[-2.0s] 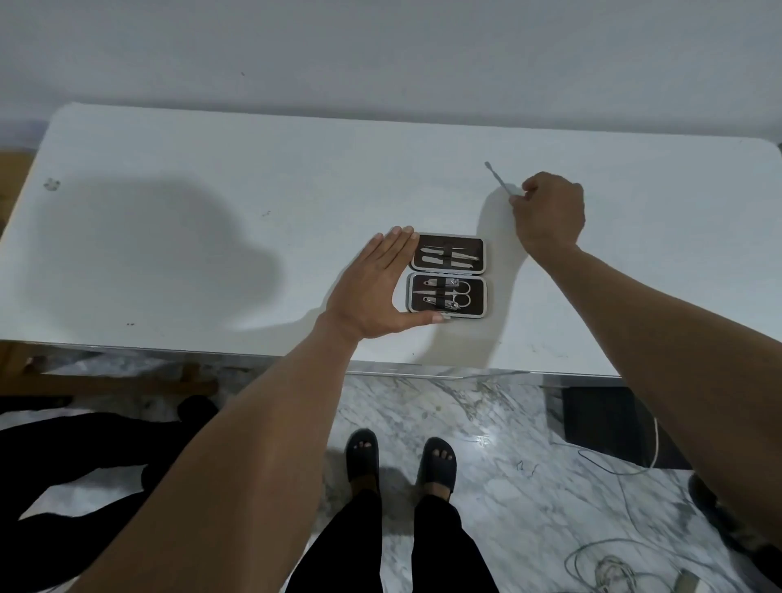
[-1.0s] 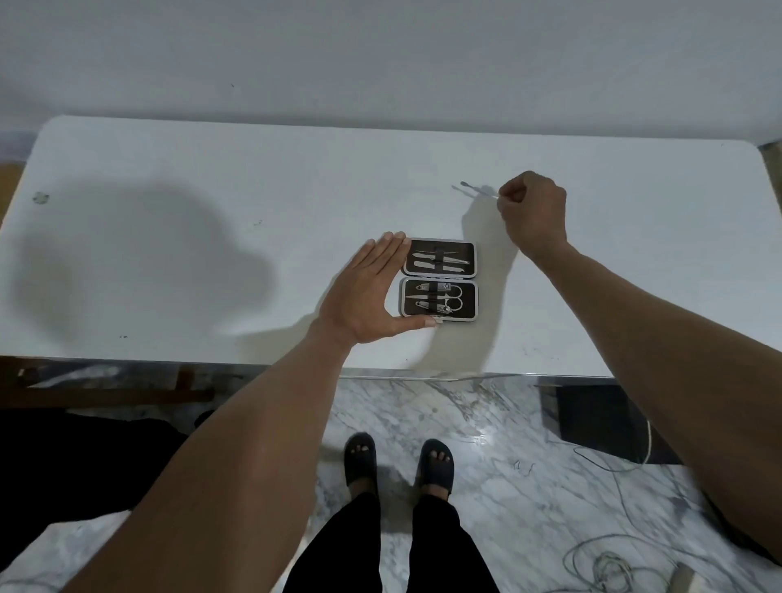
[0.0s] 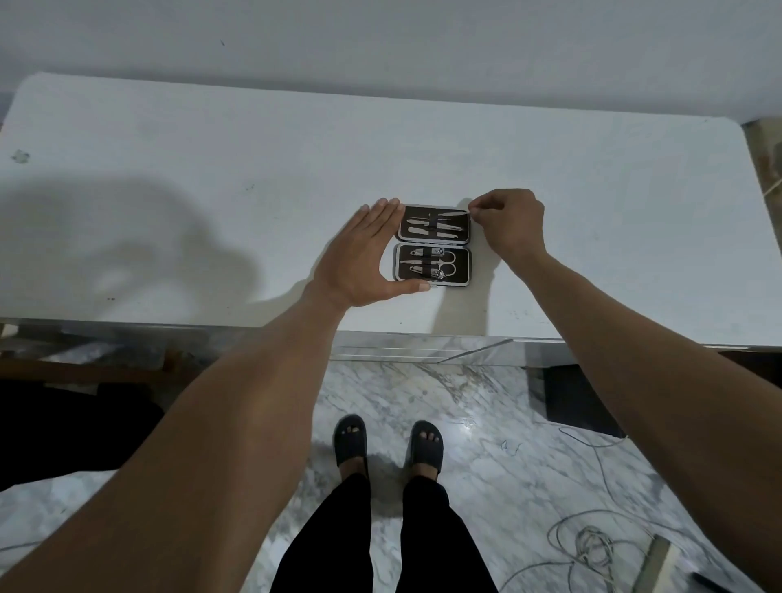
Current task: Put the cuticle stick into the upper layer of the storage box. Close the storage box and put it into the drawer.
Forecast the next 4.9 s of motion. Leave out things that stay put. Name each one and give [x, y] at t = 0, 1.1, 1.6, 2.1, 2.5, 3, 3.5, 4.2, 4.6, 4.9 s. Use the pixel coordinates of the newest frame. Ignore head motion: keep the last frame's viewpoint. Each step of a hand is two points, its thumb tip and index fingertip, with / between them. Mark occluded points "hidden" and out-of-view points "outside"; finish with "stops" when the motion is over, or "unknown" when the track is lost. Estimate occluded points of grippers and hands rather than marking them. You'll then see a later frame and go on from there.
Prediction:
thin metal cuticle stick: [450, 216] [436, 214] [428, 206] hidden hidden hidden hidden hidden hidden hidden
white cabinet drawer: [415, 341] [415, 341] [415, 341] [415, 341] [415, 341] [415, 341] [415, 341] [415, 341] [388, 348] [387, 372]
left hand: [428, 283]/[395, 202] [425, 271]/[385, 195] [428, 272]/[387, 195] [427, 284]/[388, 201] [425, 274]/[392, 206] [418, 285]/[414, 240] [381, 303]/[367, 258] [342, 377]/[314, 336] [335, 379]/[306, 332] [331, 398]/[303, 351]
right hand: [478, 210]/[470, 208] [466, 204]/[461, 204] [465, 197]/[459, 196] [479, 246]/[468, 237] [470, 283]/[456, 264] [446, 287]/[461, 248] [442, 306]/[459, 260] [450, 391]/[470, 346] [444, 381]/[463, 340] [441, 405]/[465, 363]

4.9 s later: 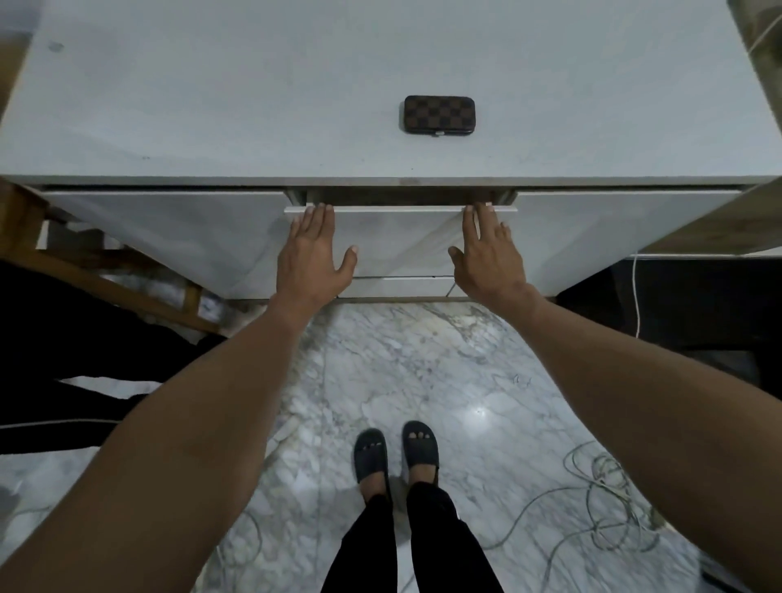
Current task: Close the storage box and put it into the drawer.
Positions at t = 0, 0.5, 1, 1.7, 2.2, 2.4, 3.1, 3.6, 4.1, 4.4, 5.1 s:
brown checkered manicure case: [439, 115] [439, 115] [439, 115] [431, 112] [410, 150] [399, 202] [394, 228] stops
white cabinet drawer: [401, 242] [403, 285] [399, 292] [399, 292] [399, 292] [399, 292] [399, 292] [399, 292] [399, 292] [399, 292] [402, 274]
left hand: [351, 246]/[322, 208] [347, 310]/[322, 271] [332, 200]/[309, 168] [344, 137]/[304, 99] [343, 137]/[304, 99] [343, 138]/[304, 100] [341, 138]/[303, 100] [341, 140]/[303, 101] [341, 171]/[308, 137] [353, 271]/[326, 234] [353, 290]/[326, 248]
right hand: [453, 250]/[474, 211] [457, 309]/[479, 273] [469, 194]/[475, 165] [409, 128]/[429, 89] [393, 174]/[408, 126] [386, 226]/[393, 178] [384, 252]/[385, 220] [389, 250]/[391, 218] [436, 231]/[450, 203] [434, 279]/[455, 241] [433, 291]/[458, 247]

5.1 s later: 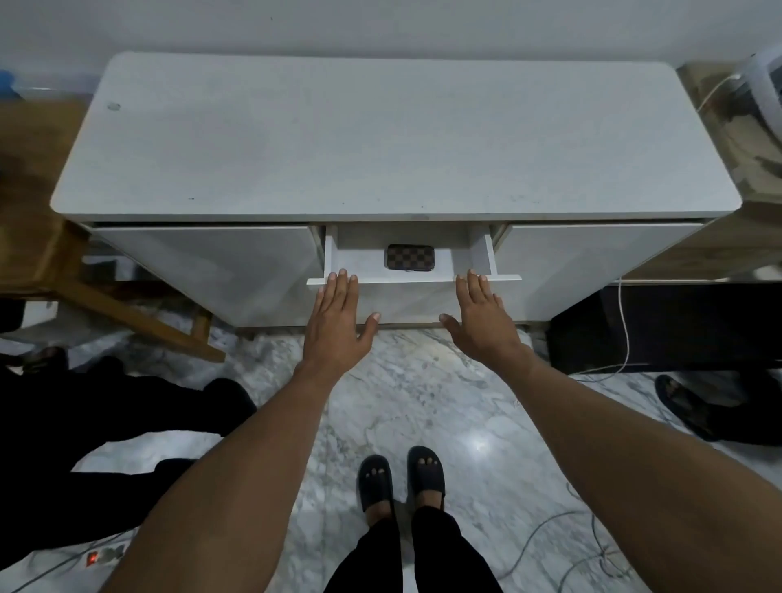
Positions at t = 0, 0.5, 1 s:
white cabinet drawer: [412, 298] [409, 261] [407, 250]
left hand: [372, 312]/[347, 275] [373, 261]/[346, 228] [378, 261]/[348, 230]
right hand: [443, 312]/[463, 273] [439, 263]/[459, 228] [430, 259]/[457, 225]

